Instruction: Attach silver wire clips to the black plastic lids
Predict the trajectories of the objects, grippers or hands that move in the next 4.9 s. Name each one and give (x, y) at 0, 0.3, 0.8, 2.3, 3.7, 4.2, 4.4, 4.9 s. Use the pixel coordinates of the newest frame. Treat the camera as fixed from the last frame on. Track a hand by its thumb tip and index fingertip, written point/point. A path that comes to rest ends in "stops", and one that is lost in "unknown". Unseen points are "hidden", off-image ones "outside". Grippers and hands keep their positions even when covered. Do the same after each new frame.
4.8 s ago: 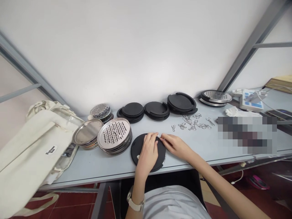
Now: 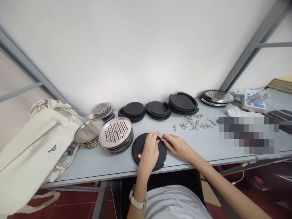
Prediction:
left hand: (158, 140)/(163, 136) (157, 140)/(164, 136) (157, 140)/(163, 136) (162, 136)/(165, 137) (161, 136)/(160, 131) (161, 136)/(158, 134) stops

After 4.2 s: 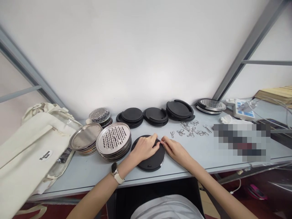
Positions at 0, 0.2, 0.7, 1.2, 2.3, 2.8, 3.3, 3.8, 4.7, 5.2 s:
left hand: (159, 143)/(156, 141) (159, 143)/(156, 141) (158, 143)/(156, 140) (159, 143)/(156, 141) (159, 143)/(157, 140) (157, 142)/(156, 139) (155, 138)/(156, 138) (156, 139)/(157, 139) (159, 145)/(156, 144) (159, 144)/(163, 141)

